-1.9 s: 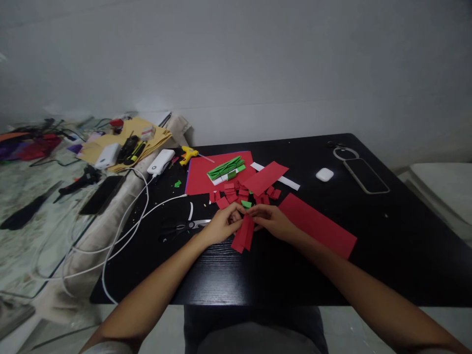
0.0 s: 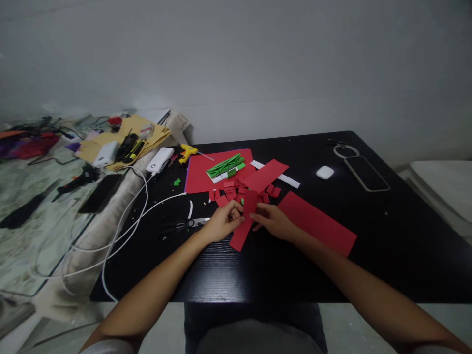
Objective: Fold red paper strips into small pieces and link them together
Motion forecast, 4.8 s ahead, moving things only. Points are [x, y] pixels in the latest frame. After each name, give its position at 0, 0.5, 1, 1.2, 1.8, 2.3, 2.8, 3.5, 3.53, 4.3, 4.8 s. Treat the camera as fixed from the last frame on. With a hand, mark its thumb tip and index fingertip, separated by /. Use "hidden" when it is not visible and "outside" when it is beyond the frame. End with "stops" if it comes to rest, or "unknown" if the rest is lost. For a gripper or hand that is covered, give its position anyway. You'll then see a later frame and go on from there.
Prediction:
left hand: [247, 219]/[243, 213] [245, 216]/[242, 212] [242, 216]/[240, 212] [241, 215]/[241, 213] [241, 214]/[241, 209] [238, 210]/[241, 206] [246, 216]/[245, 215] [244, 217]/[247, 214] [244, 217]/[247, 214] [243, 219]/[245, 219] [243, 215]/[243, 217]

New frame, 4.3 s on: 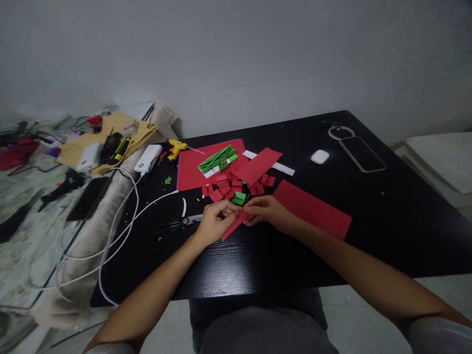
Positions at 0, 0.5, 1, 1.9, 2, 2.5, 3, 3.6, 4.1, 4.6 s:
folded red paper strips: [236, 223] [234, 224] [234, 223] [240, 223] [240, 223] [241, 225] [241, 223] [240, 225] [236, 223] [228, 198]
left hand: [238, 212]/[241, 212] [238, 208]/[239, 210] [240, 208]/[237, 213] [239, 207]/[238, 211] [239, 207]/[238, 211] [241, 209]/[239, 212] [243, 212]/[241, 207] [240, 209]/[239, 210] [239, 210]/[241, 210] [229, 178]/[231, 179]
right hand: [244, 209]/[243, 212] [242, 212]/[241, 213] [244, 210]/[242, 211] [245, 206]/[244, 207] [244, 208]/[243, 207] [244, 207]/[243, 209] [245, 204]/[243, 205] [243, 208]/[242, 206] [245, 205]/[244, 206] [236, 180]/[238, 183]

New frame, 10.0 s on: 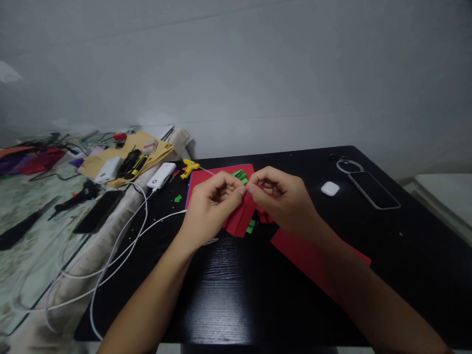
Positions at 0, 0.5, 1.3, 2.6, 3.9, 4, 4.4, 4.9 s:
folded red paper strips: [241, 211] [240, 215] [242, 215] [242, 206] [251, 192] stops
left hand: [247, 189]/[244, 194] [245, 194]/[245, 198] [246, 197]/[247, 201] [242, 185]/[242, 189] [255, 200]/[245, 203] stops
right hand: [248, 187]/[251, 192] [249, 195]/[253, 198] [257, 198]/[256, 200] [252, 188]/[253, 184] [256, 175]/[257, 164] [255, 175]/[256, 166] stops

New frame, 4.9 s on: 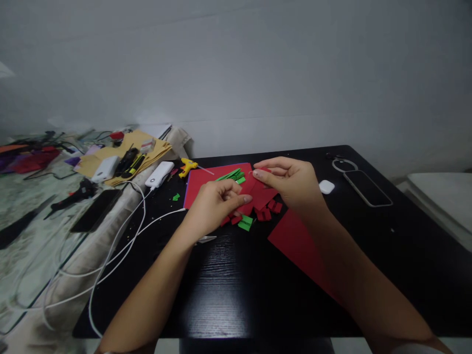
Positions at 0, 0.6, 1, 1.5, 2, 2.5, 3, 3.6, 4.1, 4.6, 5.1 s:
folded red paper strips: [250, 190] [245, 199] [241, 192] [243, 194] [242, 191] [242, 194] [241, 194] [236, 179] [239, 183] [249, 199] [253, 201]
left hand: [253, 197]/[244, 200] [246, 182]/[242, 185] [240, 173]/[235, 180] [242, 176]/[238, 177] [242, 178]/[239, 178] [242, 179]/[237, 180] [241, 179]/[238, 177] [226, 166]/[222, 166] [232, 172]/[227, 170] [242, 181]/[241, 181] [246, 184]/[245, 184]
right hand: [253, 172]/[254, 167] [245, 179]/[251, 178] [237, 197]/[256, 202] [235, 194]/[245, 203] [235, 195]/[255, 204] [234, 197]/[264, 199] [233, 198]/[260, 202] [241, 187]/[239, 190] [241, 188]/[243, 192] [242, 186]/[241, 179] [247, 180]/[248, 175]

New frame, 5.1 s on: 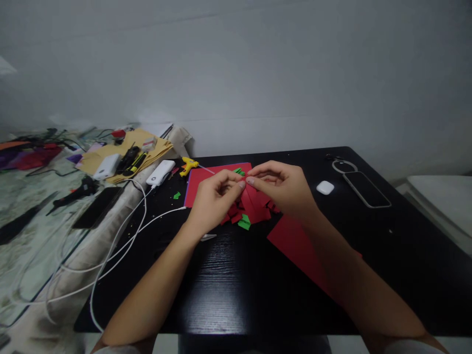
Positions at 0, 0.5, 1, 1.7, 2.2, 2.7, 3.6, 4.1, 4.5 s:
left hand: [246, 184]/[245, 184] [243, 180]/[242, 182] [243, 179]/[244, 183] [241, 176]/[241, 182] [241, 176]/[240, 180] [241, 177]/[241, 180] [240, 174]/[238, 179] [242, 175]/[240, 181] [241, 178]/[241, 182]
right hand: [247, 179]/[248, 175] [250, 181]/[242, 178] [245, 182]/[245, 177] [245, 182]/[244, 179] [244, 181]/[242, 186] [244, 181]/[241, 185] [243, 180]/[242, 179] [246, 179]/[244, 178] [247, 178]/[246, 180]

